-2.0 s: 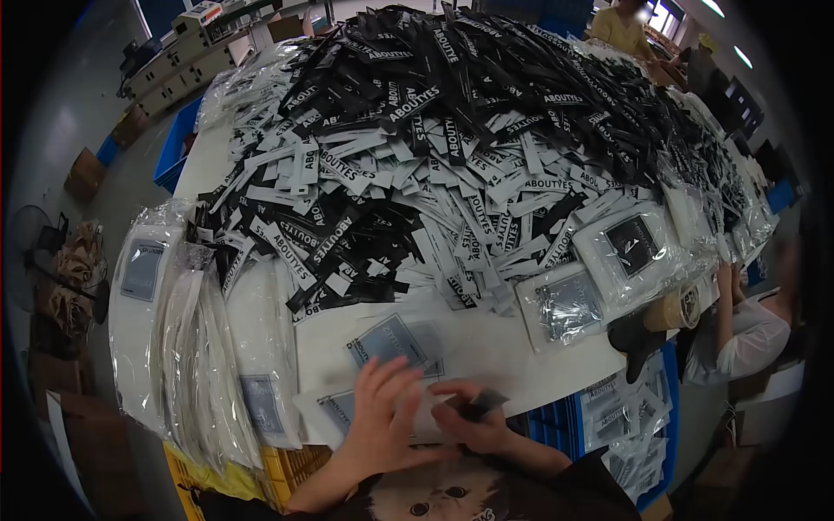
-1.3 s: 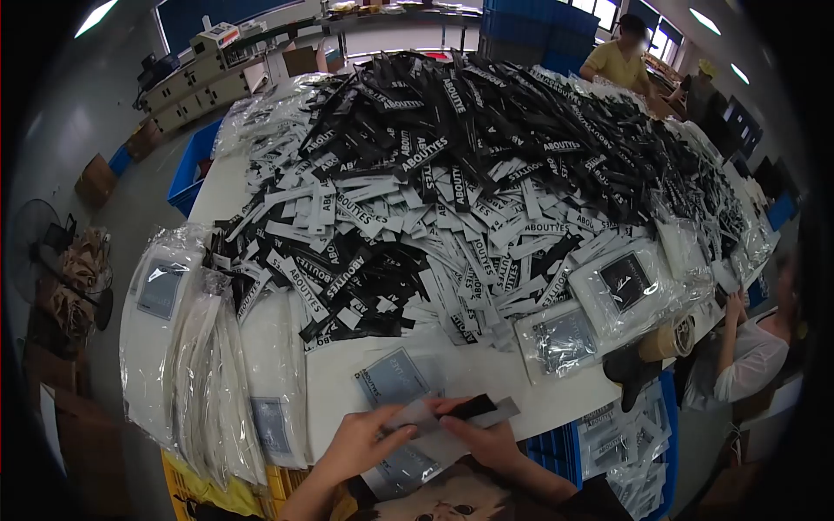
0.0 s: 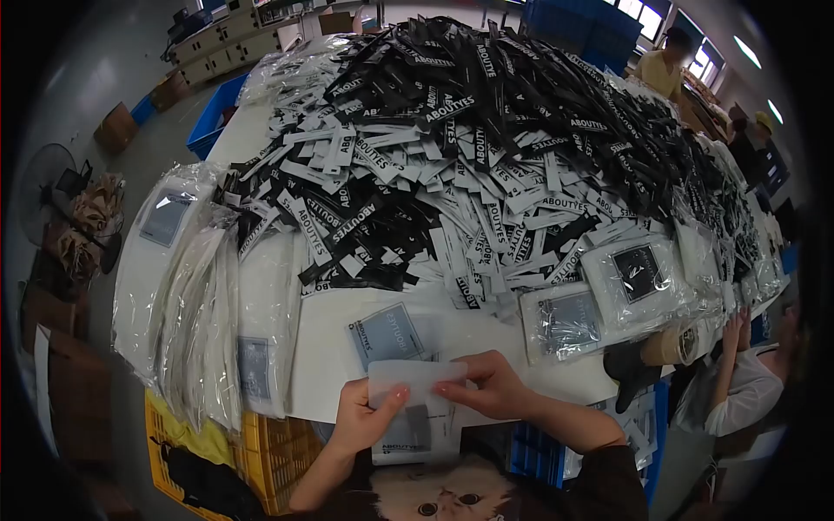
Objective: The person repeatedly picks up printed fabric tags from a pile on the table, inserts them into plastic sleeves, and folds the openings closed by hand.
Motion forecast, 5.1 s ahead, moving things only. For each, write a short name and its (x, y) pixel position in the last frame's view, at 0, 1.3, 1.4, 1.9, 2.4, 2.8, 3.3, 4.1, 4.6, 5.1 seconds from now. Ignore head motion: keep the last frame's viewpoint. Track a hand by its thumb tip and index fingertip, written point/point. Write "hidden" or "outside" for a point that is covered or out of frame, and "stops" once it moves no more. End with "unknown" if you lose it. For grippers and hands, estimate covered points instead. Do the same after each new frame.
frosted plastic sleeve with blue label: (414, 410) (602, 436) (609, 418) hidden hidden hidden hidden hidden hidden hidden
frosted plastic sleeve with blue label: (424, 337) (424, 337) (424, 337) (424, 337) (424, 337) (424, 337) (424, 337) (396, 349) (406, 367) (418, 385)
pair of black and white printed tags: hidden hidden hidden hidden hidden (407, 208) (472, 252) (547, 363) (542, 384) (475, 378)
left hand: (402, 392)/(407, 389) (457, 381)/(447, 340) (457, 380)/(445, 340) (448, 380)/(438, 354) (446, 378)/(438, 354) (430, 376)/(416, 347) (423, 375)/(411, 345) (403, 359)/(406, 339) (420, 385)/(429, 356) (439, 423)/(432, 377)
right hand: (440, 395)/(436, 389) (622, 421)/(632, 418) (645, 394)/(646, 396) (462, 284)/(455, 282) (409, 264)/(410, 223) (407, 228)/(411, 219) (478, 273)/(487, 262) (540, 349)/(539, 348) (526, 366)/(524, 378) (439, 385)/(447, 387)

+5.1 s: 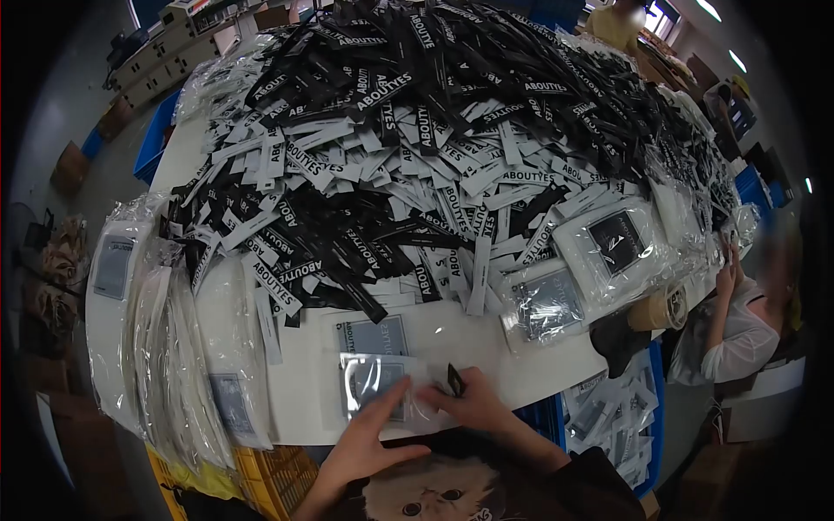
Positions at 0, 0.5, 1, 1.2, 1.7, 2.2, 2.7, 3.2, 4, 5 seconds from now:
frosted plastic sleeve with blue label: (397, 395) (368, 395) (397, 397) (407, 397) (410, 416) (411, 423) (412, 425) (426, 407) hidden hidden
frosted plastic sleeve with blue label: (410, 341) (410, 341) (410, 341) (410, 341) (410, 341) (410, 341) (410, 341) (410, 341) (410, 341) (395, 352)
pair of black and white printed tags: (455, 383) (420, 417) (486, 374) (509, 366) (453, 389) (418, 406) (415, 414) (436, 398) hidden hidden
pair of black and white printed tags: hidden hidden hidden hidden hidden hidden hidden hidden (436, 244) (544, 292)
left hand: (425, 438)/(408, 391) (402, 409)/(399, 394) (437, 421)/(419, 370) (441, 419)/(406, 352) (402, 410)/(395, 386) (412, 410)/(413, 401) (412, 413)/(409, 405) (420, 397)/(420, 394) (417, 390)/(408, 361) (401, 380)/(390, 363)
right hand: (418, 397)/(427, 397) (412, 410)/(403, 375) (441, 398)/(441, 384) (503, 356)/(480, 357) (444, 388)/(439, 355) (434, 420)/(438, 420) (428, 424)/(428, 419) (450, 402)/(445, 393) (446, 261)/(437, 241) (519, 282)/(524, 264)

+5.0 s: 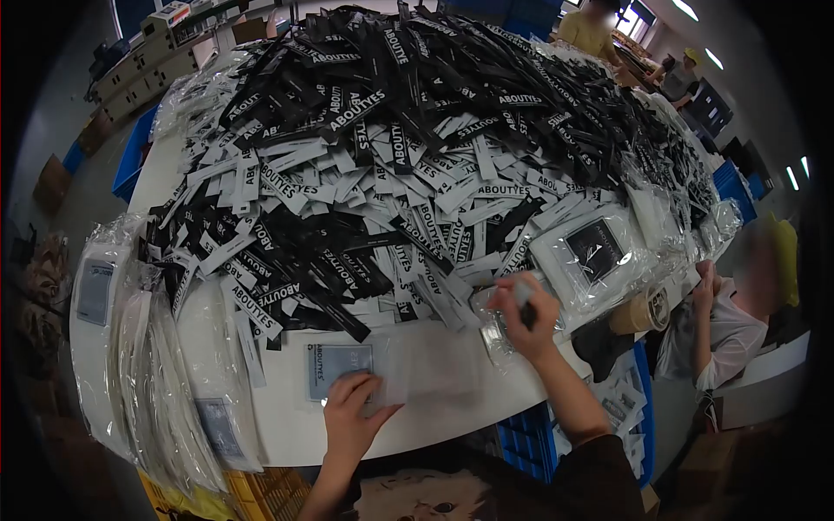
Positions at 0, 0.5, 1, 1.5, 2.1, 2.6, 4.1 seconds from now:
frosted plastic sleeve with blue label: (378, 371) (367, 382) (372, 408) (358, 396) (388, 424) (382, 421) (434, 446)
pair of black and white printed tags: (523, 306) (521, 414) (415, 434) (431, 427) (484, 396) (456, 403) (448, 437)
left hand: (385, 399)/(373, 382) (383, 419)/(385, 395) (399, 432)/(387, 406) (376, 428)/(366, 415) (429, 445)/(398, 384) (420, 431)/(378, 381) (429, 437)/(429, 432)
right hand: (497, 298)/(502, 280) (495, 392)/(492, 404) (405, 436)/(398, 423) (414, 413)/(405, 384) (498, 389)/(473, 381) (426, 408)/(420, 395) (460, 438)/(453, 429)

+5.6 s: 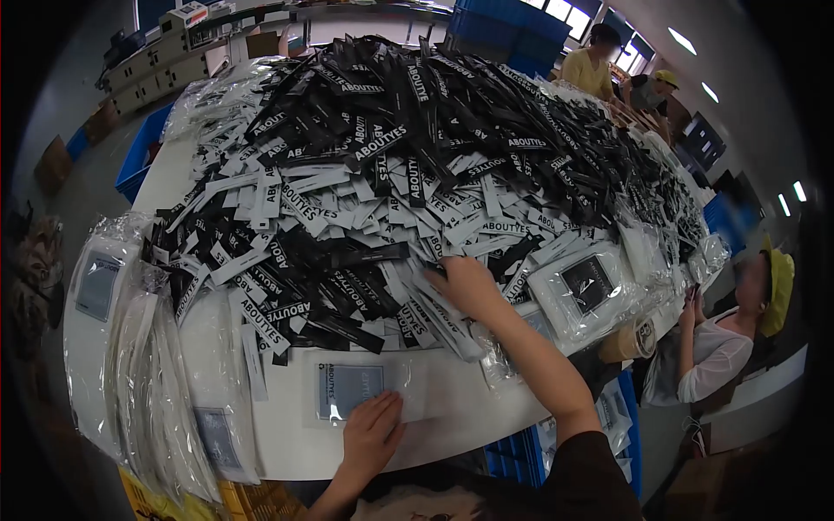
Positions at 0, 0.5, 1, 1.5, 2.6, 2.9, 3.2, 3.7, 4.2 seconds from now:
frosted plastic sleeve with blue label: (391, 389) (372, 390) (381, 411) (362, 415) (404, 434) (396, 418) (424, 404) (391, 432) (406, 451)
pair of black and white printed tags: (434, 268) (537, 398) (497, 422) (428, 437) (475, 422) (460, 427) hidden hidden hidden
left hand: (401, 424)/(400, 401) (387, 416)/(386, 397) (411, 447)/(421, 421) (383, 442)/(382, 431) (441, 451)/(414, 415) (489, 398)/(479, 354) (528, 400)/(530, 362) (479, 419)/(471, 394) (409, 458)/(405, 452)
right hand: (432, 282)/(444, 275) (524, 383)/(519, 389) (465, 413)/(466, 427) (399, 457)/(388, 437) (464, 411)/(439, 402) (449, 404)/(441, 371) (477, 409)/(480, 372) (450, 449)/(448, 404) (462, 433)/(447, 419)

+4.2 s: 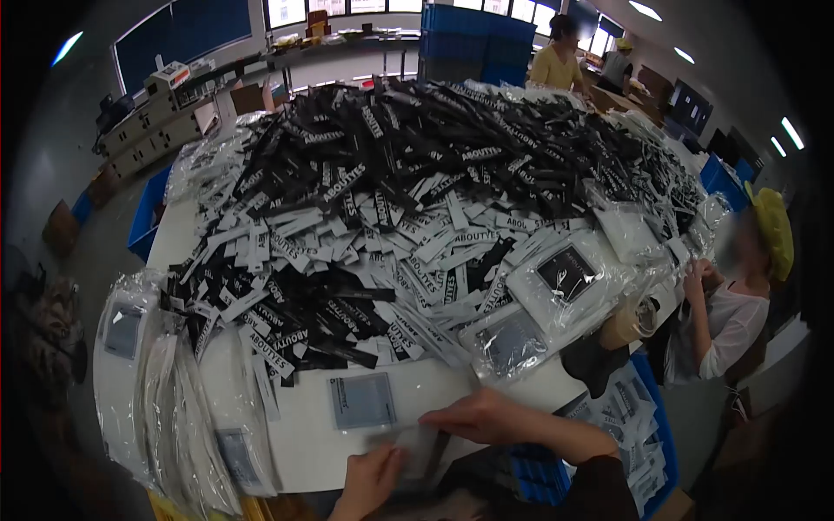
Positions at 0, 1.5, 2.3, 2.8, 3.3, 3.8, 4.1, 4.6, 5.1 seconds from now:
frosted plastic sleeve with blue label: (401, 396) (401, 396) (349, 404) (353, 404) (358, 431) (344, 436) (350, 466) (379, 450) (388, 463)
pair of black and white printed tags: hidden hidden (427, 311) (506, 426) (397, 461) (403, 463) (434, 464) (449, 418) (425, 426)
left hand: (402, 459)/(399, 454) (398, 439)/(389, 415) (367, 428)/(362, 410) (358, 436)/(354, 412) (382, 459)/(373, 435) (369, 457)/(362, 446) (390, 511)/(364, 492) (418, 470)/(374, 413) (383, 452)/(355, 410)
right hand: (443, 430)/(426, 417) (422, 315)/(425, 306) (405, 311)/(404, 319) (484, 416)/(481, 426) (382, 465)/(384, 455) (386, 452)/(377, 418) (393, 475)/(385, 463) (451, 420)/(423, 417) (408, 436)/(389, 414)

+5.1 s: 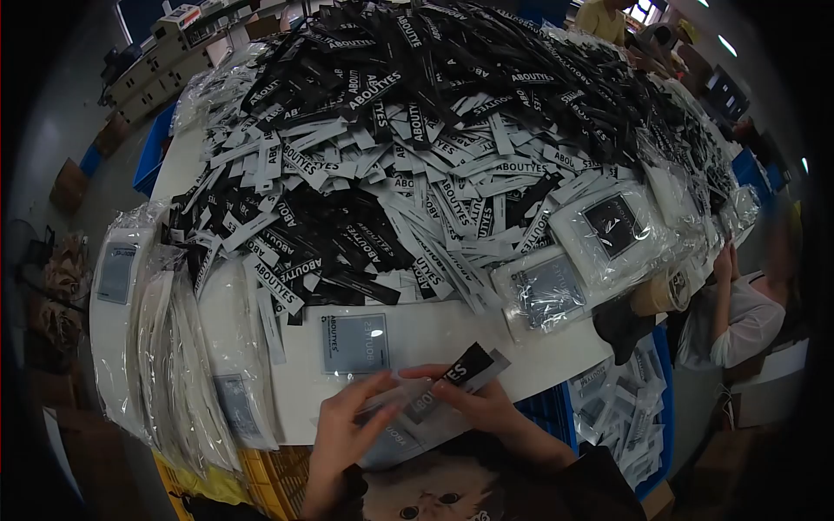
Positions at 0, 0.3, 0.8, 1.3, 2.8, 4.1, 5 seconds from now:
frosted plastic sleeve with blue label: (397, 341) (397, 341) (397, 341) (397, 341) (383, 345) (360, 380) (346, 449)
pair of black and white printed tags: (453, 382) (405, 400) (400, 421) (417, 403) hidden hidden hidden
pair of black and white printed tags: hidden hidden hidden hidden (498, 251) (407, 425) (447, 417)
left hand: (402, 410)/(374, 359) (372, 402)/(373, 399) (385, 411)/(382, 406) (405, 415)/(402, 406) (410, 381)/(401, 355) (385, 422)/(379, 407) (425, 459)/(366, 411)
right hand: (434, 393)/(412, 364) (447, 378)/(435, 348) (414, 420)/(423, 418) (426, 419)/(422, 409) (521, 239)/(518, 251) (394, 433)/(389, 424) (409, 435)/(390, 419)

